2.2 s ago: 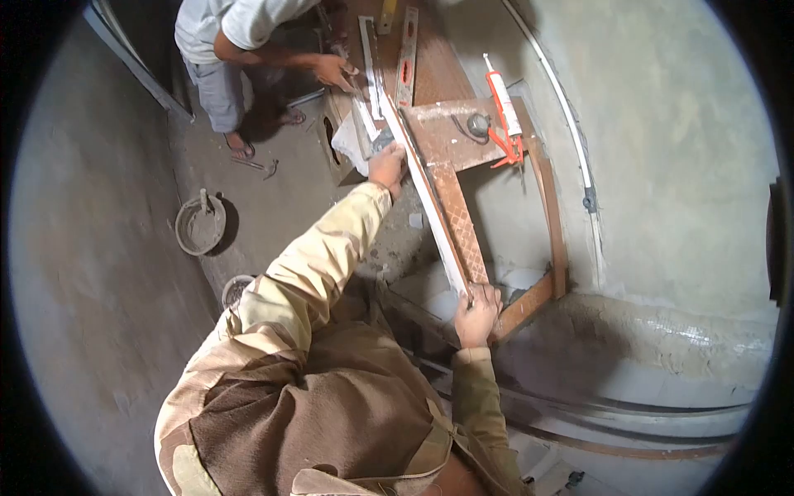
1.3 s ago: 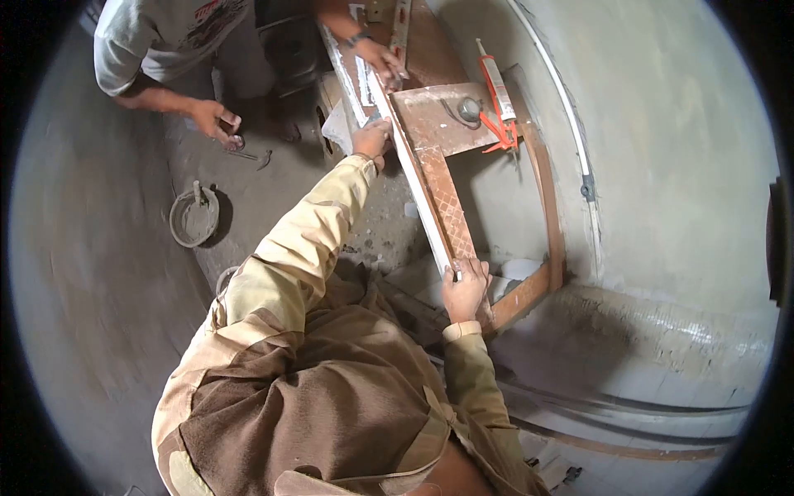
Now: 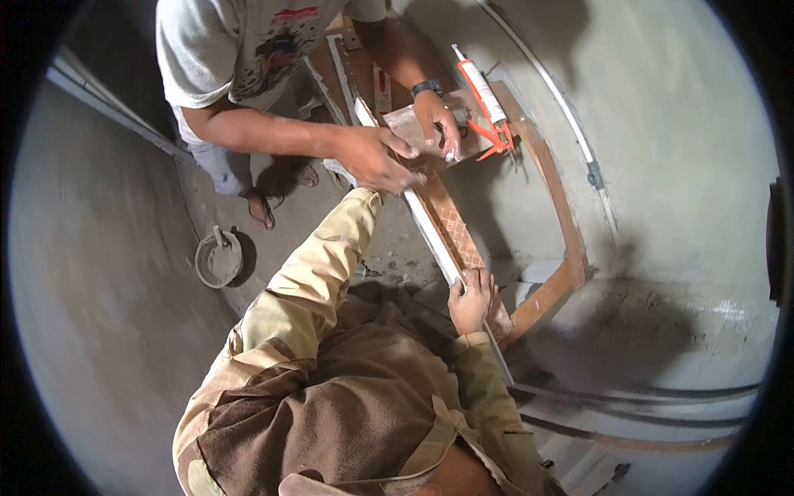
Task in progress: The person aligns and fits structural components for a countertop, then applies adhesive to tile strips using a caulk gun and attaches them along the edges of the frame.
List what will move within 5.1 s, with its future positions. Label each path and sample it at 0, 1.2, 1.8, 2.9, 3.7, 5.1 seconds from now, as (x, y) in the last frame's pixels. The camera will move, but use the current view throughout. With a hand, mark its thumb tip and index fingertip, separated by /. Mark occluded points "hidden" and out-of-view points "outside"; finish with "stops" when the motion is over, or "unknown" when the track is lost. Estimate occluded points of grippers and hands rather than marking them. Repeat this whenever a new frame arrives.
brown-backed tile strip with adhesive: (418, 206) (422, 194) (432, 193) (428, 199) (402, 211) (342, 301)
plain white tile strip: (493, 341) (503, 325) (512, 328) (506, 332) (506, 329) (483, 334)
left hand: (395, 141)/(389, 137) (426, 197)/(400, 182) (421, 193)/(414, 193) (415, 203)/(411, 197) (398, 203)/(402, 200) (329, 296)/(333, 292)
right hand: (460, 282)/(466, 276) (468, 281)/(476, 274) (476, 279)/(481, 275) (472, 286)/(473, 280) (469, 285)/(472, 282) (503, 358)/(506, 357)

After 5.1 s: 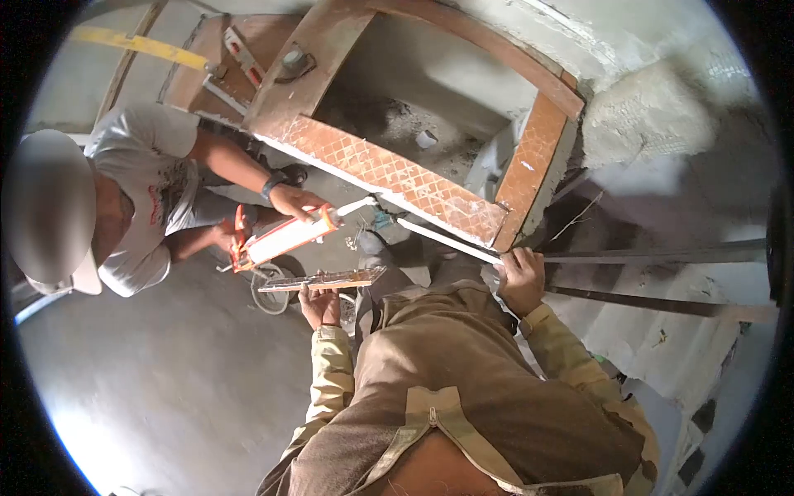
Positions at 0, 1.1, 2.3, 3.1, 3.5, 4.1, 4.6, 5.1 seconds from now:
brown-backed tile strip with adhesive: (320, 281) (336, 347) (369, 336) (373, 358) (374, 357) stops
plain white tile strip: (457, 246) (486, 336) (564, 270) (563, 120) (560, 119) (552, 123) (547, 144) (541, 190)
left hand: (301, 285)/(310, 278) (319, 351)/(325, 341) (352, 342)/(358, 332) (360, 371)/(363, 353) (361, 371)/(364, 351) (364, 369)/(366, 353) (368, 371)/(364, 361) (369, 362)/(371, 356)
right hand: (498, 264)/(504, 259) (513, 363)/(521, 360) (565, 294)/(569, 285) (553, 156)/(573, 147) (548, 158)/(571, 152) (542, 157)/(561, 154) (537, 175)/(568, 159) (478, 314)/(493, 287)

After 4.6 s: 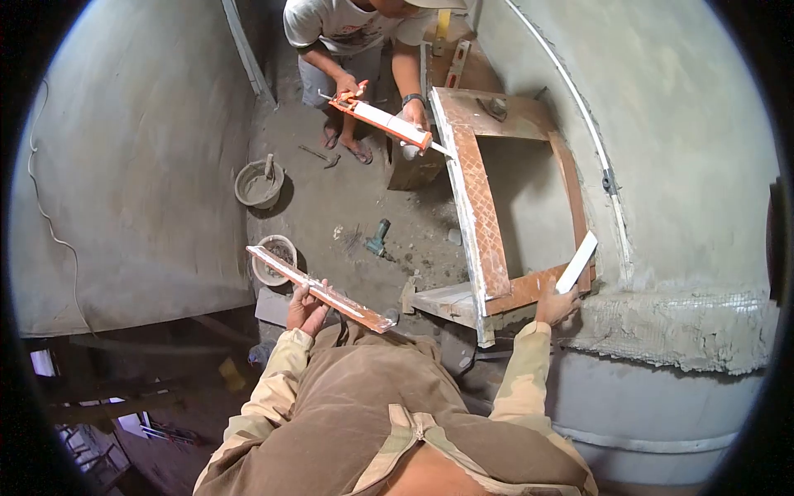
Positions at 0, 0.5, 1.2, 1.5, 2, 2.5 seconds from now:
brown-backed tile strip with adhesive: (320, 290) (329, 285) (330, 261) (333, 258) (344, 264) (349, 267)
left hand: (305, 286)/(307, 278) (318, 280)/(321, 279) (320, 257)/(327, 252) (323, 255)/(330, 251) (334, 258)/(342, 258) (339, 262)/(347, 262)
right hand: (553, 279)/(574, 287) (475, 306)/(503, 294) (464, 325)/(486, 313) (461, 332)/(482, 321) (459, 341)/(479, 332) (455, 346)/(475, 335)

